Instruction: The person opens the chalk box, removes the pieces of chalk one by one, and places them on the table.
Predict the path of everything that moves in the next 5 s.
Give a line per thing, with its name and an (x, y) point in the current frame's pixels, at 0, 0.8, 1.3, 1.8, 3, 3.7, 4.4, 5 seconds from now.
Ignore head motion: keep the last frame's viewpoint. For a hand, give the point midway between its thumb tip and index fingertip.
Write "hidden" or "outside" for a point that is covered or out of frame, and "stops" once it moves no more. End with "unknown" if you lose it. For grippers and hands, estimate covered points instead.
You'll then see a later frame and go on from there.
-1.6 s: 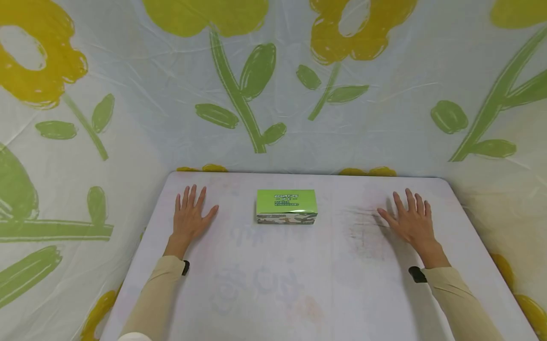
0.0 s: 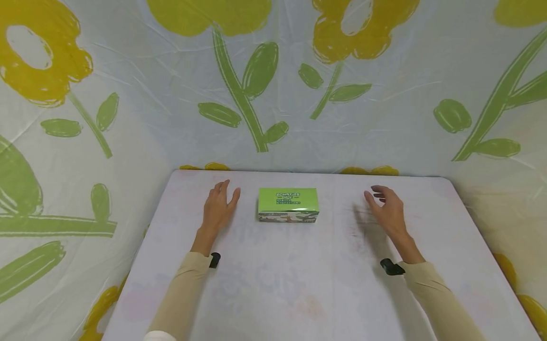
left hand: (242, 186) (262, 186) (269, 190) (269, 191) (274, 199) (280, 210) stops
right hand: (378, 191) (353, 189) (340, 190) (327, 192) (329, 199) (325, 201) (307, 213) (305, 213)

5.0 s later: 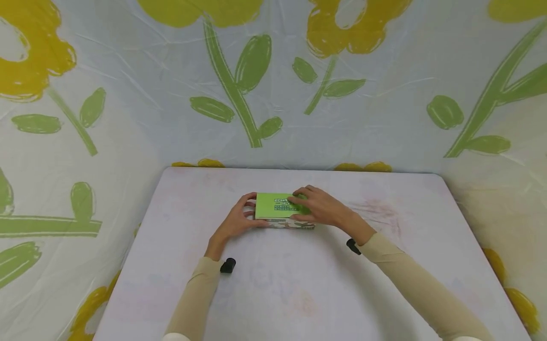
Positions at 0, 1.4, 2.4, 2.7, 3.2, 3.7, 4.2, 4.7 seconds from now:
right hand: (299, 210) (299, 212) (310, 194) (323, 192) (326, 198) (326, 191) (324, 183) (322, 179)

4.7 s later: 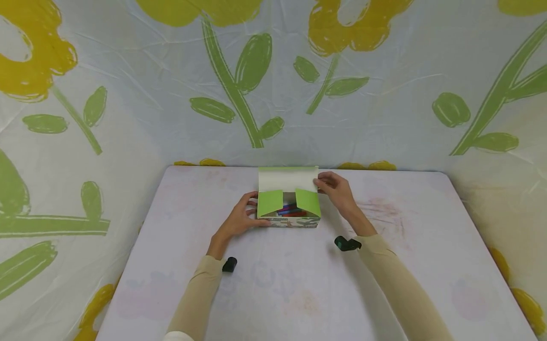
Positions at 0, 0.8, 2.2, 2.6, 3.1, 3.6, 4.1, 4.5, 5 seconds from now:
left hand: (274, 208) (274, 210) (274, 208) (274, 208) (276, 211) (272, 211) (265, 212) (263, 216) (262, 219)
right hand: (325, 179) (323, 185) (327, 190) (325, 200) (323, 210) (328, 209) (336, 213) (338, 216) (335, 218)

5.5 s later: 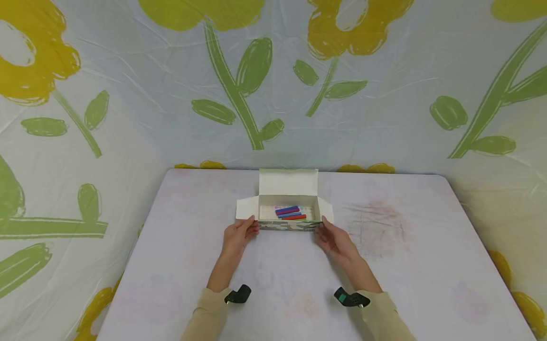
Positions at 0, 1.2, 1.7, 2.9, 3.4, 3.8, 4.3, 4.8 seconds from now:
red chalk stick: (294, 217) (294, 217) (294, 217) (294, 217) (294, 217) (290, 219) (292, 212) (303, 200)
left hand: (264, 220) (274, 223) (278, 221) stops
right hand: (331, 220) (330, 224) (323, 222) (300, 208) (299, 216) (300, 219) (299, 213) (312, 200)

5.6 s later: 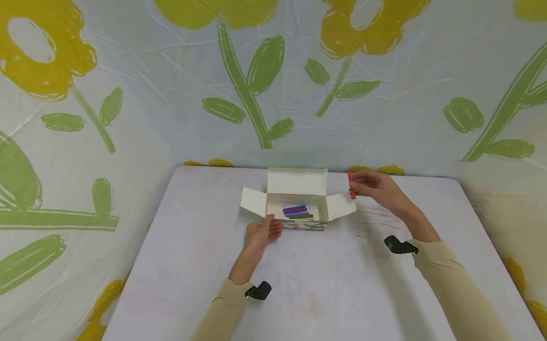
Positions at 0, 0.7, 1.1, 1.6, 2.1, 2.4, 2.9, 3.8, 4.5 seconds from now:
red chalk stick: (351, 186) (369, 203) (368, 215) stops
right hand: (361, 184) (378, 202) (376, 212) (377, 206) (375, 192) (367, 183) (342, 186) (310, 212) (307, 216)

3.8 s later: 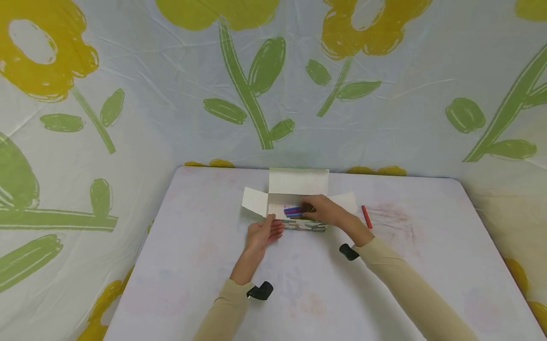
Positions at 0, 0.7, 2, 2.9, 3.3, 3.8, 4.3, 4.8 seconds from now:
light blue chalk stick: (296, 215) (296, 215) (297, 210) (353, 184) (375, 191) (385, 206) (381, 215) (379, 218)
right hand: (311, 212) (309, 217) (309, 212) (364, 184) (386, 192) (394, 207) (391, 218) (390, 208)

